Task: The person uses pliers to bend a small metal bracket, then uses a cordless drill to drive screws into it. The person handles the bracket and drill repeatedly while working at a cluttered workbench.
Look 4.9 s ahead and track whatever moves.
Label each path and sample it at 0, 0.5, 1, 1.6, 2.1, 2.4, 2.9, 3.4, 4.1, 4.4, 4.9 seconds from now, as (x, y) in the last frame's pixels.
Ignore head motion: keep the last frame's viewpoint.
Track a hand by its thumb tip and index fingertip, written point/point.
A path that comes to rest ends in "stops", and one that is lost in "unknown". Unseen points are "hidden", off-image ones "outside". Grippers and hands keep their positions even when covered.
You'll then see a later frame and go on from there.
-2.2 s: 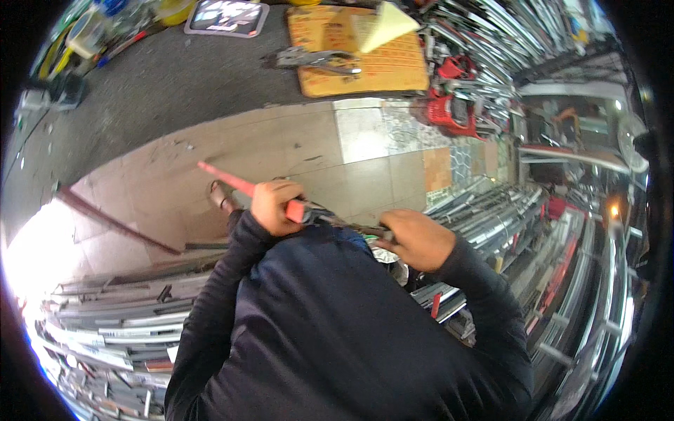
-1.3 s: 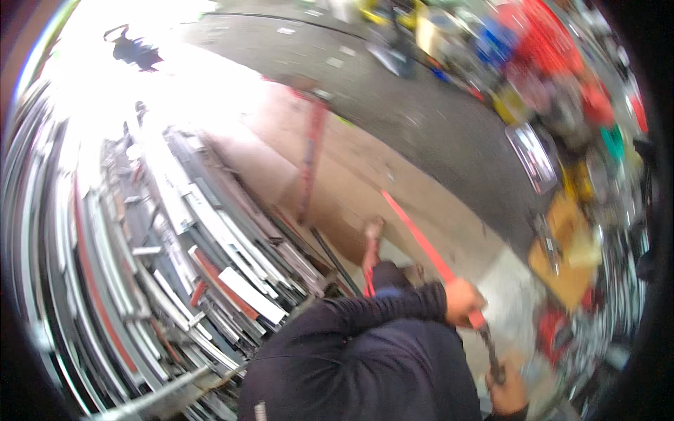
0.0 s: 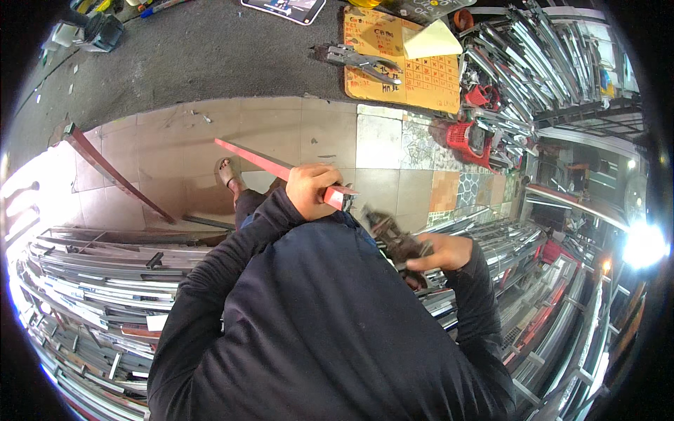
long red metal channel bar: (278, 171) (273, 167) (300, 169) (366, 144) (352, 145) (341, 151) (335, 167) (320, 187) (246, 151) (220, 144) (259, 134)
green-handled cutting pliers: (395, 240) (391, 187) (404, 171) (425, 145) (422, 157) (417, 162) (426, 142) (410, 161) (373, 142) (346, 143) (324, 124)
small dark corner bracket: (347, 200) (285, 167) (305, 151) (383, 116) (368, 119) (357, 125) (353, 150) (337, 171) (298, 155) (283, 149) (260, 140)
left hand: (336, 198)/(336, 184) (296, 182)/(287, 167) (324, 171)/(308, 159) (385, 163)/(374, 145) (371, 164)/(358, 150) (358, 168)/(345, 156) (349, 189)/(339, 170) (336, 200)/(328, 184) (270, 155)/(242, 135) (242, 125)/(211, 124) (272, 119)/(262, 117)
right hand: (407, 261)/(400, 257) (384, 200)/(375, 206) (392, 187)/(387, 171) (451, 184)/(462, 136) (453, 188)/(466, 163) (447, 186)/(456, 166) (433, 182)/(437, 154) (402, 181)/(408, 172) (362, 151)/(359, 144) (344, 161)/(330, 124) (374, 136)/(358, 91)

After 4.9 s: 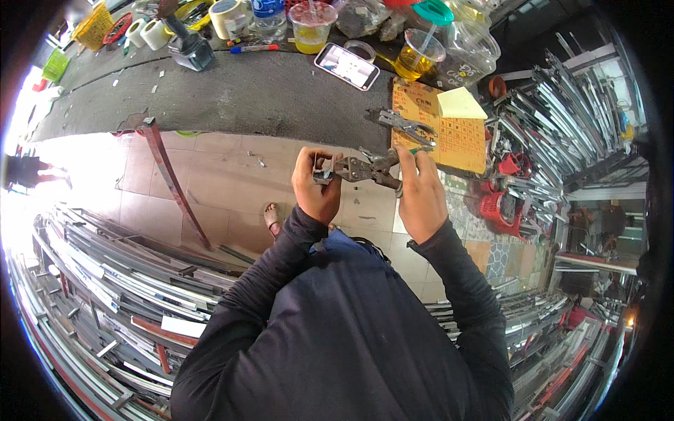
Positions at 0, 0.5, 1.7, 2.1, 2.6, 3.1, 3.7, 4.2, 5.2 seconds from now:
long red metal channel bar: (321, 171) (344, 171) (358, 179) (356, 181) (355, 180) (362, 170) (373, 167) (369, 171) (381, 177)
green-handled cutting pliers: (374, 169) (393, 181) (422, 224) (413, 234) (413, 191) (424, 183) (423, 231) (433, 184) (439, 203)
small dark corner bracket: (321, 176) (344, 180) (354, 187) (352, 190) (356, 189) (368, 179) (382, 175) (376, 180) (382, 185)
left hand: (333, 161)/(326, 157) (357, 166)/(351, 161) (374, 178)/(367, 175) (371, 175)/(363, 174) (372, 175)/(364, 172) (374, 172)/(367, 165) (382, 166)/(377, 163) (381, 172)/(373, 168) (390, 184)/(386, 178)
right hand: (411, 184)/(401, 145) (424, 188)/(421, 158) (401, 233)/(404, 239) (387, 254)/(389, 242) (449, 201)/(428, 167) (461, 187)/(441, 151) (466, 208)/(460, 190) (472, 190)/(467, 168) (470, 209)/(471, 195)

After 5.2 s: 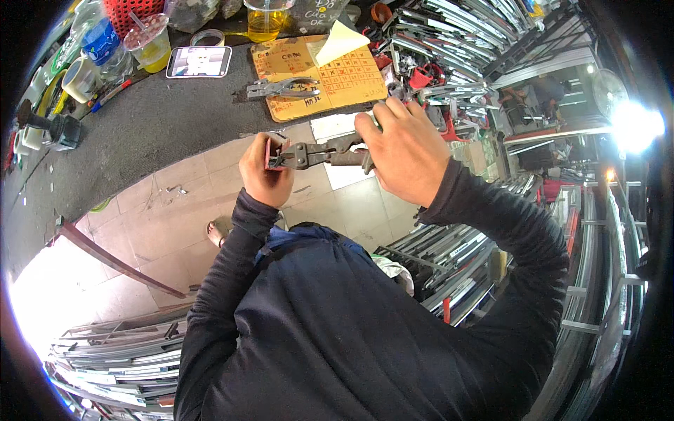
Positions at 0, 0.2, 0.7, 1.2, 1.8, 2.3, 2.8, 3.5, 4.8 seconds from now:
long red metal channel bar: (272, 154) (275, 158) (280, 161) (300, 166) (256, 189) (151, 242) (61, 274) (111, 225) (126, 193)
green-handled cutting pliers: (337, 154) (336, 158) (351, 171) (328, 160) (386, 100) (210, 125) (188, 121) stops
small dark corner bracket: (277, 161) (280, 165) (290, 166) (310, 170) (257, 199) (158, 245) (70, 280) hidden hidden
left hand: (285, 156)/(276, 153) (289, 157)/(277, 156) (296, 152)/(284, 157) (314, 171)/(305, 162) (273, 181)/(262, 182) (166, 219)/(169, 220) (65, 271)/(84, 250) (64, 233)/(43, 219) (18, 218)/(31, 222)
right hand: (378, 142)/(373, 127) (374, 144)/(374, 137) (347, 189)/(355, 205) (317, 174)/(325, 165) (360, 117)/(353, 124) (228, 136)/(218, 110) (126, 182)/(123, 171) (135, 230)/(128, 218) (152, 195)/(147, 186)

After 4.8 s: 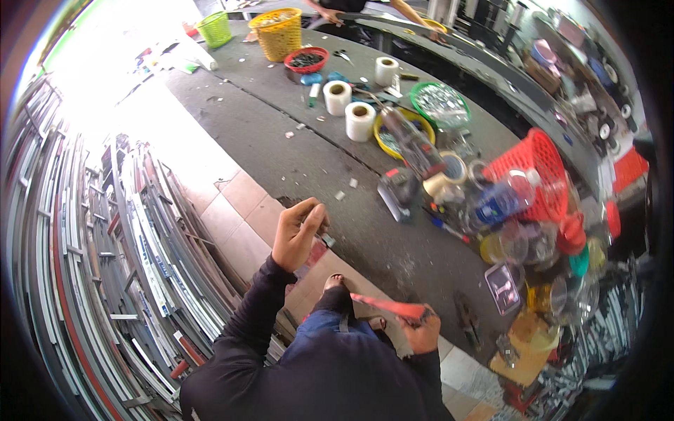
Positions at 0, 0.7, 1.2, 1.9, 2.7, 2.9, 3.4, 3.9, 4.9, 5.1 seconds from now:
grey and red cordless drill: (408, 160) (408, 160) (408, 160) (408, 160) (408, 164) (433, 168) (511, 347) (466, 390) (456, 379) (452, 377)
long silver screw: hidden hidden hidden hidden hidden hidden (438, 250) (460, 317) (380, 271) (382, 271)
small dark corner bracket: hidden (363, 150) hidden hidden hidden hidden hidden hidden (365, 280) (361, 281)
left hand: (321, 206)/(324, 222) (374, 150)/(373, 148) (400, 149)/(396, 146) (383, 117)/(387, 115) (319, 116)/(325, 113) (300, 119)/(308, 110) (433, 251)/(435, 241) (457, 320)/(461, 314) (383, 274)/(386, 270) (386, 272)/(387, 269)
right hand: (400, 318)/(405, 311) (389, 336)/(420, 313) (411, 342)/(432, 321) (456, 253)/(459, 236) (401, 193)/(415, 191) (421, 197)/(433, 184) (477, 356)/(501, 341) (447, 397)/(464, 367) (426, 378)/(451, 363) (424, 381)/(446, 365)

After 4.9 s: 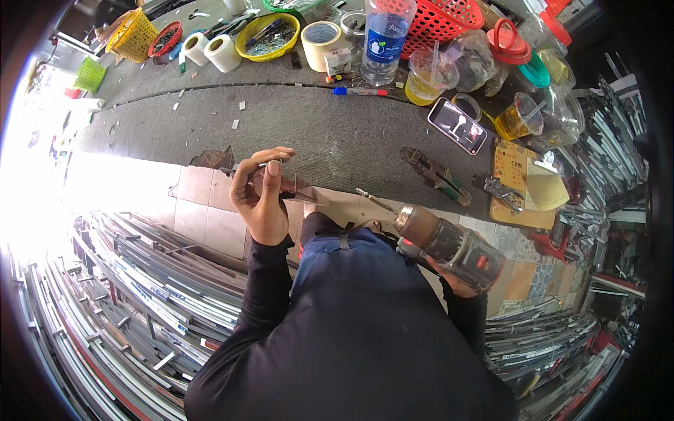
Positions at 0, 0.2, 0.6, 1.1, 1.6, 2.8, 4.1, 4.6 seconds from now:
long red metal channel bar: (305, 195) (305, 195) (309, 208) (310, 206) (309, 205) (298, 198) (342, 223) (309, 206)
grey and red cordless drill: (451, 248) (444, 248) (434, 242) (429, 229) (429, 221) (430, 218) (474, 296) (474, 337)
long silver screw: (270, 163) (273, 161) (296, 178) (310, 184) (301, 178) (329, 173) (374, 234) (398, 260)
small dark corner bracket: (259, 181) (256, 184) hidden hidden hidden (284, 195) (331, 215) (348, 231)
left hand: (272, 164)/(277, 159) (275, 160)/(280, 157) (294, 183)/(301, 177) (307, 185)/(316, 180) (298, 180)/(311, 174) (271, 197)/(278, 157) (346, 232)/(339, 194) (355, 264)/(353, 215)
right hand: (420, 260)/(439, 232) (418, 265)/(434, 236) (418, 254)/(423, 231) (408, 253)/(423, 213) (403, 245)/(416, 207) (412, 234)/(425, 208) (450, 309)/(464, 279) (450, 344)/(477, 321)

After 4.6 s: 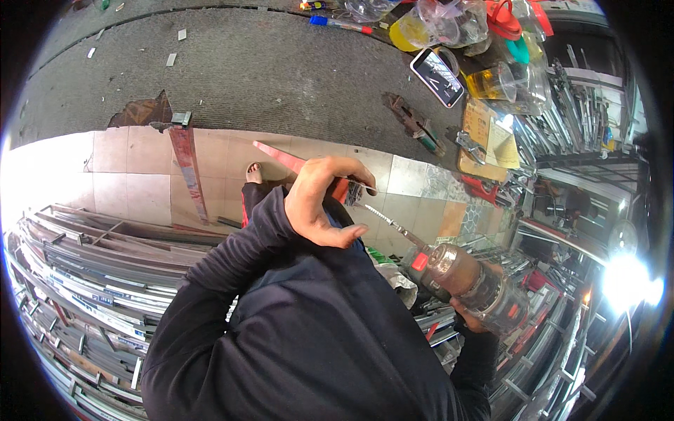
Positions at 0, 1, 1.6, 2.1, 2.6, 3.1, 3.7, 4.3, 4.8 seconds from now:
long red metal channel bar: (292, 163) (309, 178) (299, 173) (295, 162) (294, 160) (292, 159) (284, 159) (281, 153) (280, 154)
grey and red cordless drill: (476, 286) (492, 301) (504, 298) (508, 294) (508, 284) (513, 275) (517, 260) (524, 258) (526, 258)
long silver screw: (377, 214) (383, 234) (382, 224) (385, 217) (382, 209) (377, 204) (365, 198) (367, 194) (369, 192)
small dark corner bracket: (354, 193) (363, 216) hidden hidden hidden hidden hidden hidden hidden
left hand: (363, 232)/(363, 174) (377, 254)/(390, 206) (376, 241)/(390, 213) (378, 225)/(385, 206) (376, 214)/(383, 200) (372, 209)/(378, 196) (365, 206)/(369, 194) (362, 200)/(381, 182) (363, 199)/(384, 181)
right hand: (448, 294)/(465, 269) (485, 280)/(488, 284) (499, 277)/(504, 270) (501, 273)/(506, 261) (507, 270)/(510, 248) (509, 262)/(511, 234) (512, 256)/(515, 226) (518, 254)/(521, 225) (519, 256)/(524, 226)

